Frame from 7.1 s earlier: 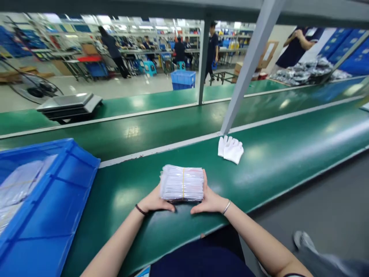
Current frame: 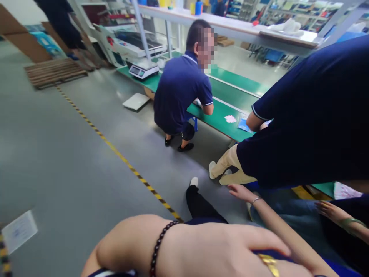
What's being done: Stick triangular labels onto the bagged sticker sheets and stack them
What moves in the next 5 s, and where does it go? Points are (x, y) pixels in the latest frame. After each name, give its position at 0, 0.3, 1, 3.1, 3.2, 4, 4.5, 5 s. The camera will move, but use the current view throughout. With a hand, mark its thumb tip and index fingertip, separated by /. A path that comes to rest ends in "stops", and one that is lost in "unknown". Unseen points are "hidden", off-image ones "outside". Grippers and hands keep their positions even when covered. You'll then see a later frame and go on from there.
stack of bagged sticker sheets: hidden hidden (201, 68) (211, 90) (207, 91) stops
bagged red and blue sticker sheet: hidden hidden hidden (212, 97) (208, 100) (204, 103) (204, 97) (203, 98)
left hand: outside/(257, 251) (217, 142)/(226, 152) (205, 96)/(209, 94) (208, 103)/(208, 103) unknown
right hand: (230, 189)/(226, 186) (214, 151)/(212, 150) unknown

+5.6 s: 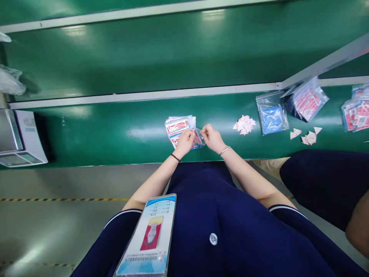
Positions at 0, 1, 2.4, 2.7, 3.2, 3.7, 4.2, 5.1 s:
bagged red and blue sticker sheet: (192, 139) (200, 129) (200, 132) (199, 136) (195, 131) (203, 136) (191, 154) (153, 148)
left hand: (193, 133)/(192, 139) (191, 131)/(191, 127) (199, 137)/(196, 132) (197, 140)/(196, 134) (192, 142)/(193, 134) (202, 145)/(193, 127) (187, 153)/(188, 155) (178, 143)/(180, 140)
right hand: (201, 134)/(200, 134) (201, 138)/(201, 134) (202, 143)/(199, 133) (208, 139)/(206, 135) (234, 125)/(235, 124) (217, 141)/(216, 143) (200, 154)/(201, 156) (198, 142)/(200, 143)

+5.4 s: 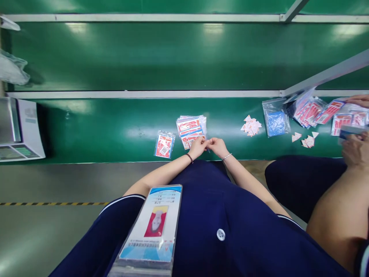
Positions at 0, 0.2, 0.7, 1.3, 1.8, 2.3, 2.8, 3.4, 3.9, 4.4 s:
bagged red and blue sticker sheet: (194, 142) (195, 142) (197, 142) (208, 132) (214, 131) (211, 143) (204, 137) (203, 140) (160, 136) (162, 142)
left hand: (209, 141)/(207, 144) (207, 140)/(205, 144) (203, 138)/(201, 144) (195, 134)/(191, 123) (201, 141)/(198, 124) (217, 164)/(213, 123) (200, 142)/(199, 131) (201, 139)/(200, 134) (157, 132)/(160, 132) (161, 145)/(155, 143)
right hand: (205, 144)/(208, 145) (205, 143)/(209, 144) (210, 142)/(207, 141) (210, 139)/(207, 135) (216, 143)/(213, 131) (215, 150)/(206, 136) (208, 144)/(206, 133) (214, 143)/(211, 138) (244, 125)/(247, 123) (216, 128)/(216, 125)

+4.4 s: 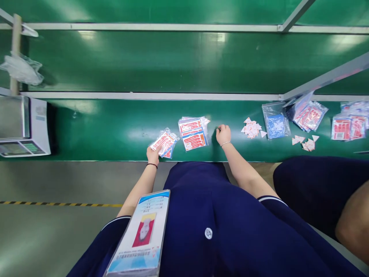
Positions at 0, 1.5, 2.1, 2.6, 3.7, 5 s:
bagged red and blue sticker sheet: (195, 142) (201, 140) (201, 144) (201, 141) (215, 139) (180, 134)
left hand: (162, 146)/(157, 144) (194, 153)/(202, 146) (207, 147)/(207, 149) (202, 145)/(202, 150) (203, 150)/(203, 137) (181, 140)/(180, 137)
right hand: (217, 130)/(216, 127) (211, 141)/(214, 139) (208, 144)/(210, 147) (205, 144)/(209, 146) (215, 143)/(213, 140) unknown

